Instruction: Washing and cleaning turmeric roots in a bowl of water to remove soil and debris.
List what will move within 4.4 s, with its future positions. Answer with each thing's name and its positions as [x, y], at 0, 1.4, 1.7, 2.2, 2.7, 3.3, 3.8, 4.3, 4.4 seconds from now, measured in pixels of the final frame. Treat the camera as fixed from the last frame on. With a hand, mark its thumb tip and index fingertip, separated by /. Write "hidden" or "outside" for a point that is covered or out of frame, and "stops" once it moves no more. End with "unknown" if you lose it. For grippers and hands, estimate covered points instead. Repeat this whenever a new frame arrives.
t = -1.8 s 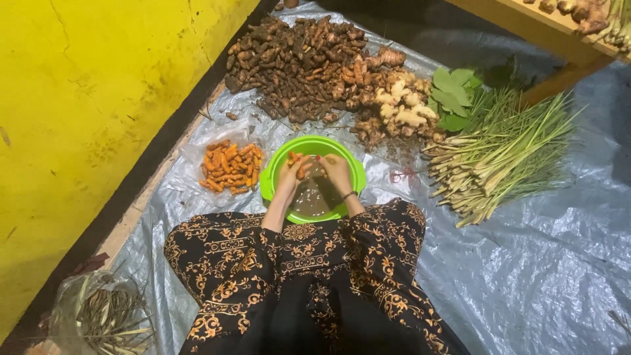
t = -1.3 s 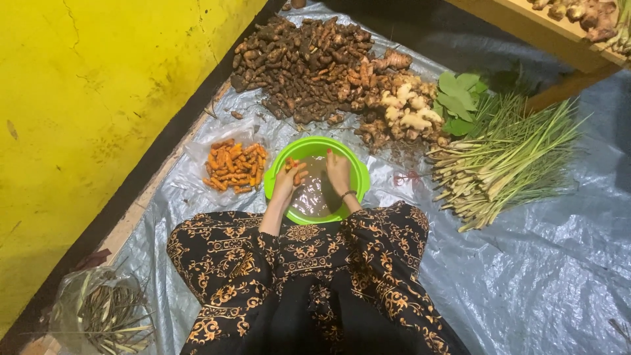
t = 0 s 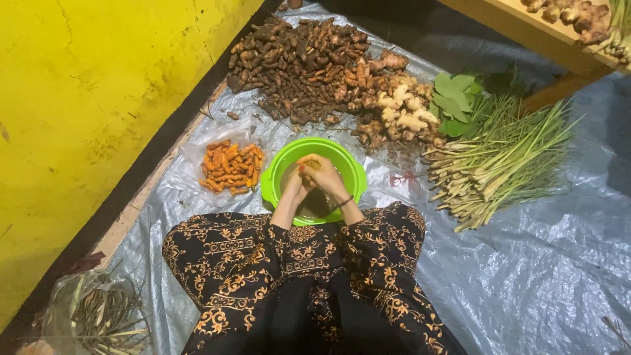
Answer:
orange turmeric root: [302, 171] [294, 174] [295, 174] [281, 167] [291, 156] [302, 178] [287, 191] stops
yellow-brown stained cloth: [310, 174] [308, 171] [310, 174] [305, 174] [309, 168] [321, 165] [324, 167] [323, 175] [323, 176]
left hand: [303, 165]/[307, 165] [301, 167]/[296, 169] [306, 172]/[302, 169] [295, 164]/[291, 165] [305, 158]/[303, 153] [314, 173]/[313, 170] [298, 188]/[298, 186] stops
right hand: [312, 159]/[313, 163] [316, 165]/[310, 154] [311, 176]/[313, 157] [314, 179]/[314, 169] [311, 175]/[309, 164] [314, 154]/[318, 152] [340, 141]/[325, 154] [338, 152]/[329, 169] [337, 156]/[329, 170]

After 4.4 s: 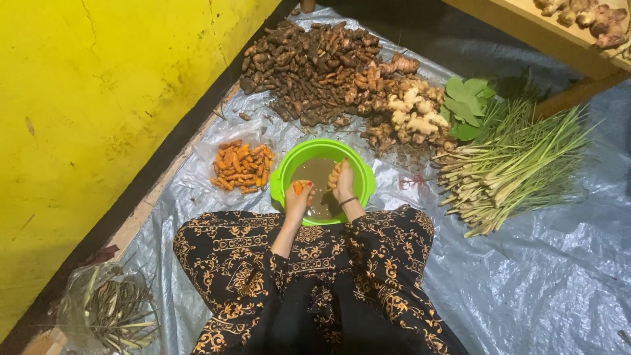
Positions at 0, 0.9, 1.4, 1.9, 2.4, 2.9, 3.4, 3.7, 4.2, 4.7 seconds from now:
orange turmeric root: [299, 187] [306, 183] [289, 185] [293, 185] [293, 188] [303, 195] [306, 185] [309, 174] hidden hidden
yellow-brown stained cloth: [335, 176] [328, 191] [337, 169] [329, 164] [331, 168] [332, 173] [325, 175] [314, 187] [315, 180] [316, 176]
left hand: [309, 185]/[309, 183] [319, 182]/[317, 179] [300, 181]/[298, 178] [304, 182]/[303, 179] [305, 183]/[305, 182] [298, 177]/[303, 186] [295, 171]/[311, 173] [298, 172]/[311, 170] [298, 177]/[313, 178] [299, 178]/[317, 183]
right hand: [349, 156]/[342, 170] [324, 179]/[317, 176] [338, 146]/[335, 161] [331, 146]/[331, 164] [334, 152]/[330, 169] [333, 157]/[333, 168] [317, 176]/[321, 166] [303, 189]/[308, 177] [305, 179]/[303, 176] [307, 170]/[308, 177]

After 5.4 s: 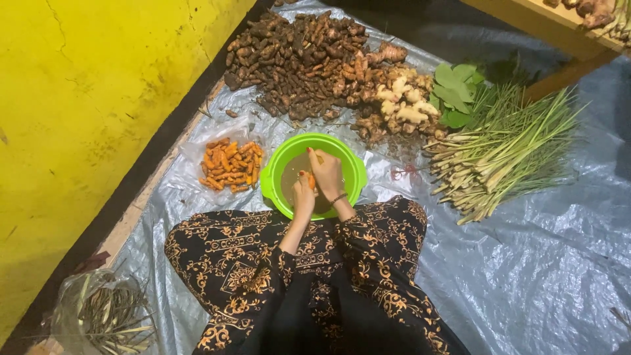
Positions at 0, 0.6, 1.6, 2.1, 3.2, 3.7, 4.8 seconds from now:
orange turmeric root: [311, 181] hidden [301, 169] hidden [334, 165] [350, 154] [337, 154]
yellow-brown stained cloth: [319, 160] [312, 167] [321, 179] [315, 185] [317, 170] [317, 166] [309, 180]
left hand: [298, 173]/[311, 175] [304, 163]/[308, 158] [284, 159]/[294, 156] [301, 164]/[299, 161] [313, 172]/[316, 156] [293, 164]/[296, 152] [306, 175]/[307, 166]
right hand: [311, 151]/[314, 167] [312, 162]/[306, 160] [328, 178]/[323, 161] [318, 171]/[312, 162] [318, 172]/[329, 159] [339, 165]/[341, 157] [331, 160]/[332, 151]

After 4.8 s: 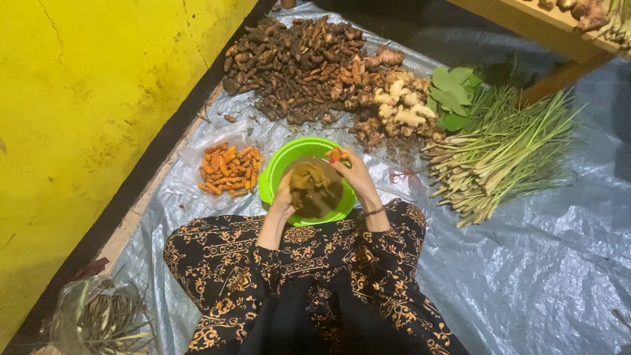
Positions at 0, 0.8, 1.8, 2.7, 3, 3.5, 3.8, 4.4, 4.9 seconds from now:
orange turmeric root: [335, 156] [331, 168] [323, 165] [328, 166] [328, 165] hidden hidden hidden [218, 132]
yellow-brown stained cloth: [308, 181] [322, 188] [308, 178] [299, 178] [311, 173] [306, 189] [299, 202] [246, 226] [268, 198]
left hand: [305, 176]/[305, 168] [322, 179]/[325, 175] [302, 175]/[309, 182] [296, 182]/[304, 167] [313, 178]/[313, 167] [310, 181]/[304, 174] [289, 186]/[290, 182] [228, 217]/[222, 212] [259, 196]/[258, 185]
right hand: [329, 162]/[330, 152] [319, 170]/[323, 168] [312, 167]/[315, 162] [331, 167]/[336, 153] [323, 169]/[334, 154] [314, 193]/[308, 179] [306, 203]/[302, 194] [243, 164]/[245, 161] [263, 178]/[258, 176]

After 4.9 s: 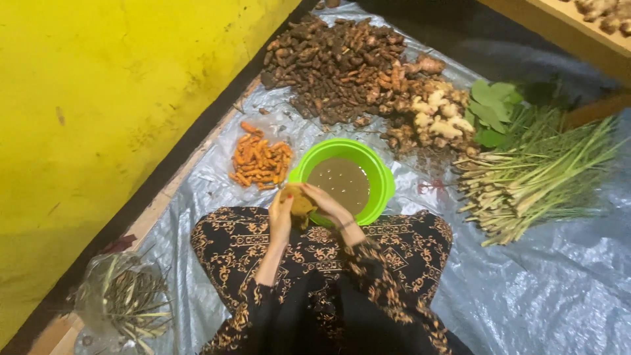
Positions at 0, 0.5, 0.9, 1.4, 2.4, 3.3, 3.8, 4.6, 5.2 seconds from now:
yellow-brown stained cloth: [299, 202] [352, 186] [372, 188] [372, 159] [359, 152] [351, 181] [362, 179] [351, 178] [355, 175]
left hand: [290, 199]/[289, 187] [332, 182]/[334, 175] [348, 183]/[347, 175] [343, 161]/[346, 157] [363, 152]/[364, 146] [331, 148]/[332, 137] [335, 163]/[348, 180] [314, 162]/[311, 155] [316, 169]/[308, 159]
right hand: [297, 182]/[291, 179] [377, 185]/[371, 178] [404, 158]/[397, 154] [398, 164]/[399, 148] [351, 183]/[352, 166] [379, 172]/[372, 168] [377, 166]/[375, 153] [389, 171]/[392, 164] [404, 164]/[406, 151]

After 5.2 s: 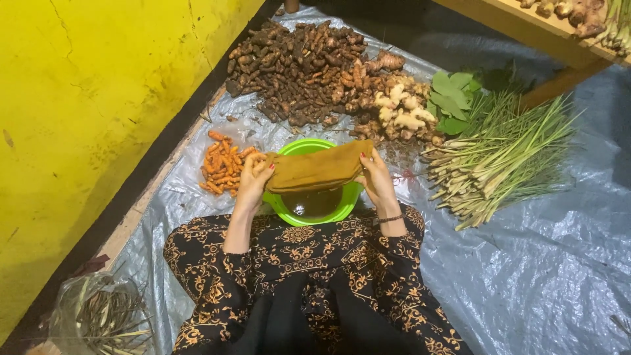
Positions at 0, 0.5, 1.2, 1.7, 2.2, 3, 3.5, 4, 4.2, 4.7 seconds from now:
yellow-brown stained cloth: [314, 169] [315, 172] [318, 182] [310, 168] [311, 181] [311, 171] [311, 187] [312, 180] [312, 181] [318, 167]
left hand: [274, 166]/[266, 157] [279, 173]/[268, 149] [303, 164]/[302, 162] [295, 179]/[299, 171] [294, 193]/[293, 193] [293, 164]/[294, 157] [297, 192]/[296, 190] [295, 185]/[293, 187] [294, 171]/[293, 174] [312, 162]/[315, 156]
right hand: [359, 154]/[362, 142] [337, 161]/[361, 138] [338, 178]/[330, 163] [324, 178]/[323, 170] [327, 189]/[329, 186] [332, 163]/[327, 157] [320, 183]/[321, 188] [325, 182]/[328, 183] [331, 177]/[330, 176] [321, 167]/[318, 155]

